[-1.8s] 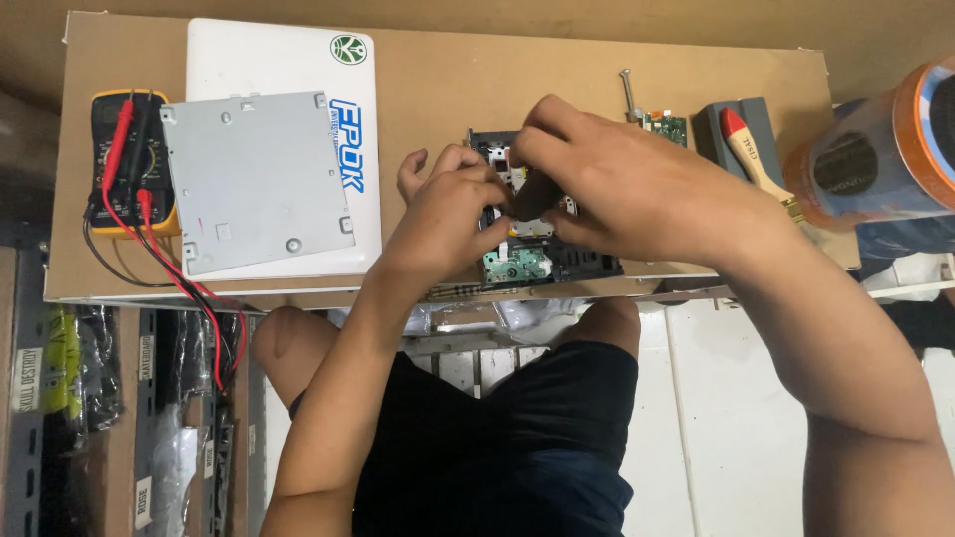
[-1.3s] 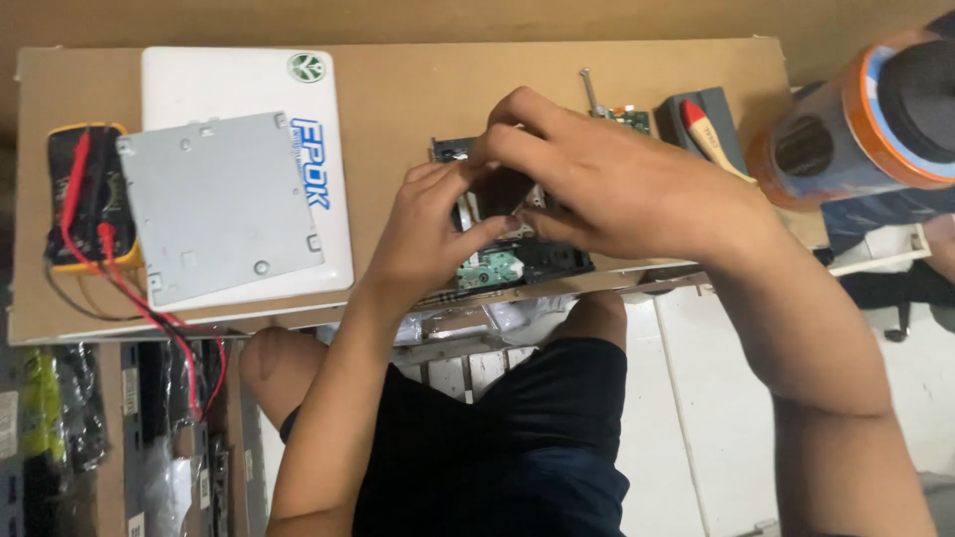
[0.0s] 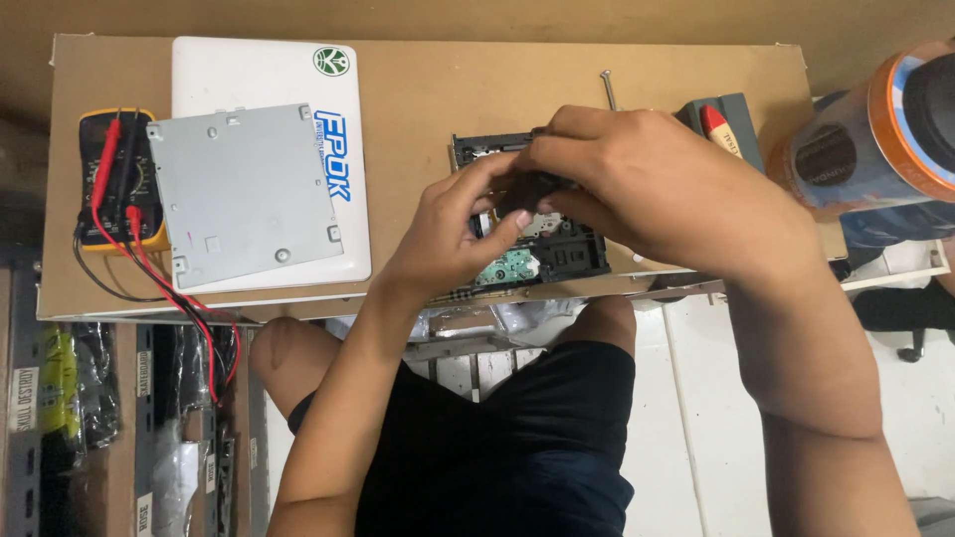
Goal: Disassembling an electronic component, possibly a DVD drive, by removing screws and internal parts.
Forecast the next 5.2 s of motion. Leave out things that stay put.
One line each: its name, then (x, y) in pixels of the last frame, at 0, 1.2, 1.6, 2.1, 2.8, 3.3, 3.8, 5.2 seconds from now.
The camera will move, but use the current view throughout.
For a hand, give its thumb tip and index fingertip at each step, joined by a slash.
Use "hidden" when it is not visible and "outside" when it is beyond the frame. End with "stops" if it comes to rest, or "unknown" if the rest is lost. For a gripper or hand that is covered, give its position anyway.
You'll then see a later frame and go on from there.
black electric screwdriver: (521, 189) (533, 173) (518, 173) (639, 160) (561, 200) (530, 205) (506, 208) (520, 195)
left hand: (524, 215)/(530, 160) (530, 218)/(516, 178) (530, 218)/(505, 170) (489, 218)/(516, 205) (473, 250)/(495, 233) (466, 249)/(492, 233) (472, 247)/(492, 233) (538, 226)/(530, 177)
right hand: (555, 200)/(530, 172) (510, 197)/(585, 164) (501, 195)/(555, 162) (640, 159)/(663, 132) (560, 204)/(570, 179) (533, 220)/(529, 191) (507, 214)/(515, 191) (548, 202)/(522, 176)

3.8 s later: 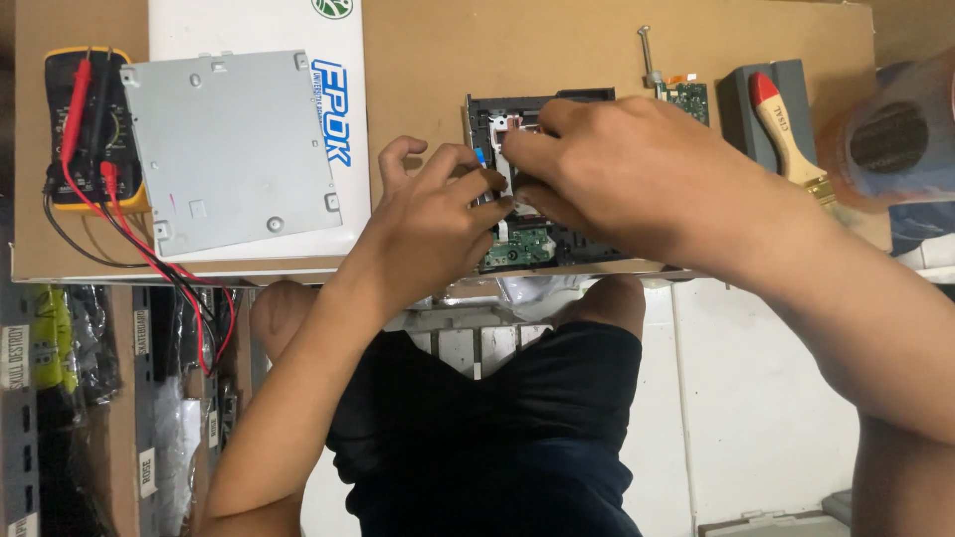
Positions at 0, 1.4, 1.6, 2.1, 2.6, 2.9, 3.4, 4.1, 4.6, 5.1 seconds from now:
black electric screwdriver: (525, 182) (544, 169) (542, 166) (545, 180) (539, 150) (540, 175) (557, 150) (534, 153) (537, 188) (534, 179)
left hand: (484, 222)/(507, 208) (561, 203)/(554, 147) (567, 209)/(551, 139) (562, 199)/(537, 164) (549, 198)/(546, 148) (549, 200)/(553, 167) (558, 193)/(551, 146) (544, 194)/(525, 133) (555, 203)/(548, 137) (566, 200)/(556, 171)
right hand: (526, 189)/(536, 162) (576, 178)/(547, 147) (557, 164)/(584, 136) (647, 163)/(540, 160) (522, 152)/(613, 151) (567, 173)/(558, 161) (552, 188)/(628, 132) (498, 169)/(603, 146) (542, 138)/(625, 161) (521, 132)/(613, 132)

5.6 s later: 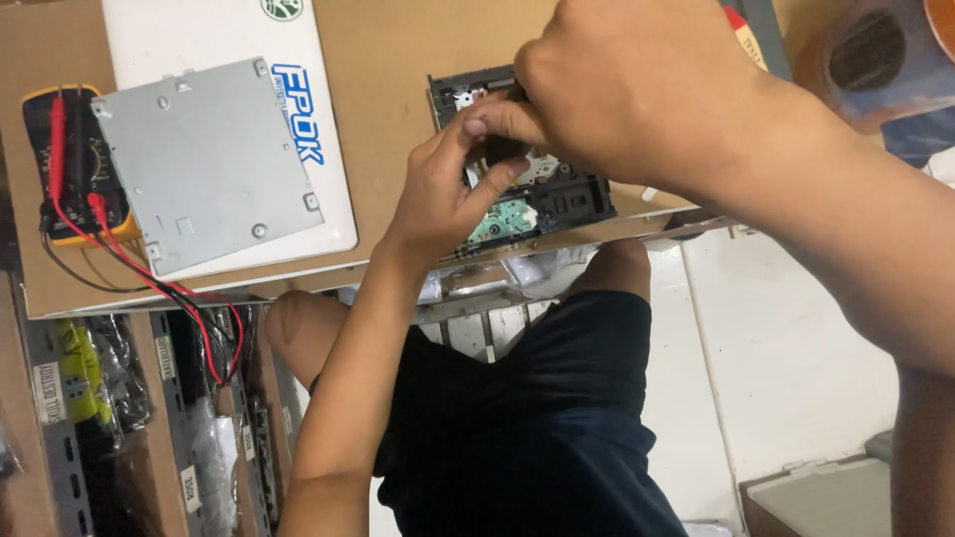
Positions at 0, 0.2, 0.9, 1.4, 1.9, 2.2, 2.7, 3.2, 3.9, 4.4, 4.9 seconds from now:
black electric screwdriver: (504, 145) (505, 126) (497, 115) (506, 132) (501, 129) (499, 110) (511, 109) (507, 128) (507, 104) (739, 12) (863, 191)
left hand: (520, 163)/(504, 102) (517, 159)/(504, 99) (495, 158)/(485, 129) (527, 156)/(510, 115) (527, 157)/(510, 127) (526, 159)/(505, 139) (510, 158)/(500, 104) (514, 159)/(503, 124) (508, 158)/(497, 93) (538, 152)/(525, 81) (651, 89)/(673, 83)
right hand: (481, 119)/(597, 100) (538, 123)/(542, 107) (482, 159)/(532, 64) (549, 125)/(530, 130) (552, 117)/(545, 113) (463, 139)/(557, 88) (499, 157)/(535, 68) (535, 129)/(505, 90) (497, 126)/(545, 87) (769, 21)/outside (928, 224)/(923, 186)

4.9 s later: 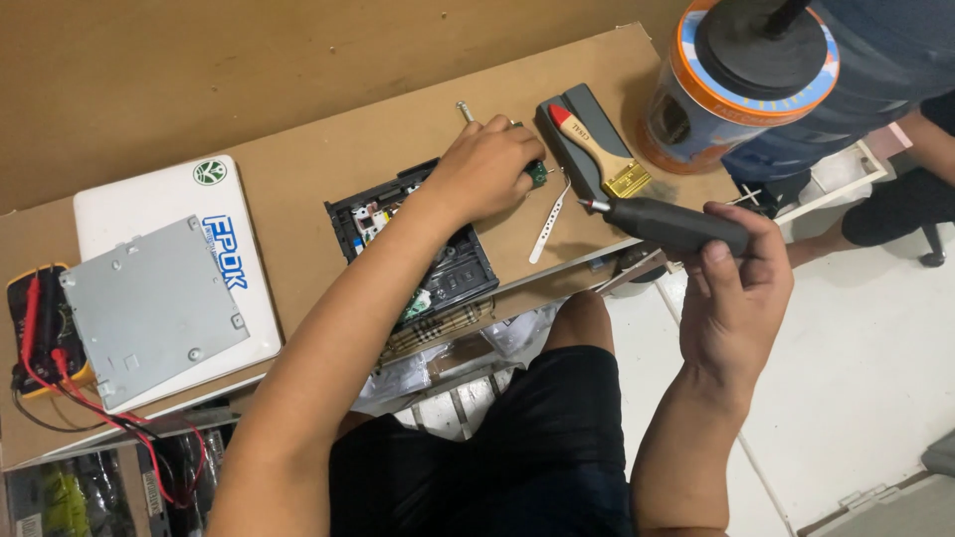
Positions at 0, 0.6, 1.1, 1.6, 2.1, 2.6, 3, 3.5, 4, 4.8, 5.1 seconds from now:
black electric screwdriver: (671, 227) (681, 230) (657, 238) (519, 266) (498, 271) (499, 274) (504, 264) (559, 227) stops
tiny metal screw: hidden hidden hidden (414, 290) (387, 298) (389, 298) (389, 291) hidden hidden hidden hidden
left hand: (517, 176)/(539, 166) (513, 153)/(524, 154) (452, 155)/(442, 149) (411, 296)/(395, 282) (392, 308)/(382, 298) (389, 300)/(383, 293) (396, 296)/(376, 267) (423, 235)/(442, 218) (425, 223)/(439, 214) (408, 242)/(425, 246) (420, 243)/(433, 234)
right hand: (715, 244)/(720, 213) (725, 248)/(729, 216) (700, 251)/(699, 220) (559, 263)/(560, 224) (540, 269)/(540, 228) (535, 270)/(537, 235) (542, 256)/(542, 227) (591, 225)/(591, 205) (598, 231)/(601, 212) (597, 233)/(599, 213) (591, 232)/(594, 207)

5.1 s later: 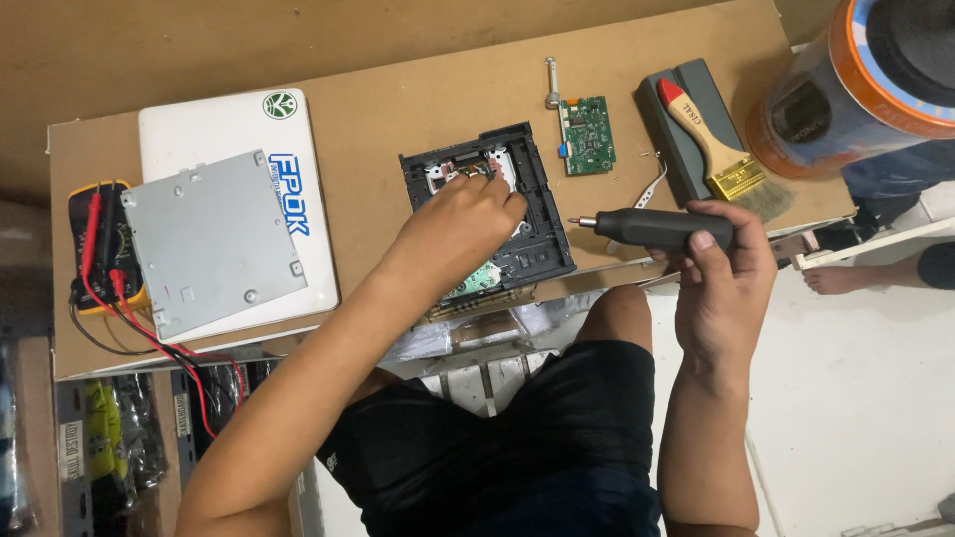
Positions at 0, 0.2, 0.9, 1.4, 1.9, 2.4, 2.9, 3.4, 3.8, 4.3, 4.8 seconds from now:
black electric screwdriver: (658, 228) (658, 230) (624, 204) (571, 194) (563, 190) (554, 190) (556, 188) (553, 189) (527, 189) (513, 172) (500, 156)
left hand: (490, 214)/(507, 206) (492, 210)/(509, 203) (502, 203)/(507, 207) (506, 203)/(506, 210) (504, 200)/(506, 210) (505, 200)/(506, 210) (506, 198)/(506, 211) (503, 200)/(506, 211) (499, 201)/(507, 210) (491, 203)/(520, 176) (515, 192)/(502, 140)
right hand: (694, 232)/(699, 204) (692, 232)/(695, 205) (656, 201)/(663, 175) (587, 190)/(594, 165) (578, 189)/(579, 159) (569, 189)/(569, 159) (568, 186)/(569, 157) (565, 190)/(564, 159) (541, 207)/(524, 173) (515, 184)/(541, 160) (497, 186)/(519, 146)

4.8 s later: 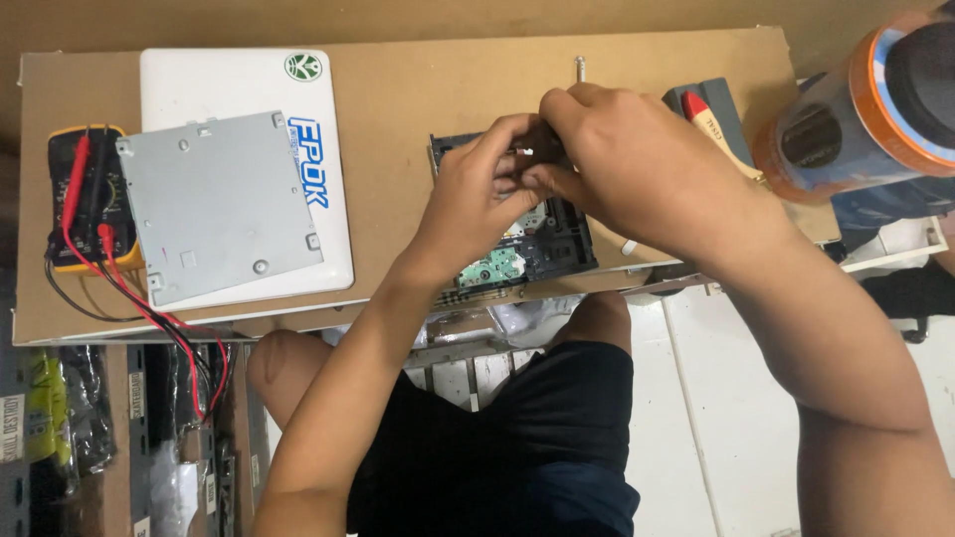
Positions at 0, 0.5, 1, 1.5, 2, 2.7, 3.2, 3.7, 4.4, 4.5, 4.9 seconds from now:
black electric screwdriver: (543, 146) (546, 153) (573, 155) (567, 155) (570, 151) (573, 151) (573, 150) (573, 152) (575, 152) (573, 149) (564, 158)
left hand: (553, 184)/(546, 131) (564, 193)/(557, 136) (566, 198)/(572, 133) (564, 198)/(568, 140) (570, 192)/(573, 133) (569, 190)/(573, 124) (566, 188)/(575, 124) (568, 190)/(578, 127) (566, 192)/(579, 126) (571, 194)/(579, 126) (572, 195)/(576, 136)
right hand: (536, 176)/(563, 138) (571, 167)/(550, 137) (595, 160)/(601, 144) (583, 164)/(575, 154) (567, 149)/(594, 128) (576, 161)/(570, 132) (580, 152)/(579, 128) (576, 156)/(577, 135) (579, 164)/(574, 120) (570, 158)/(587, 126) (567, 162)/(573, 144)

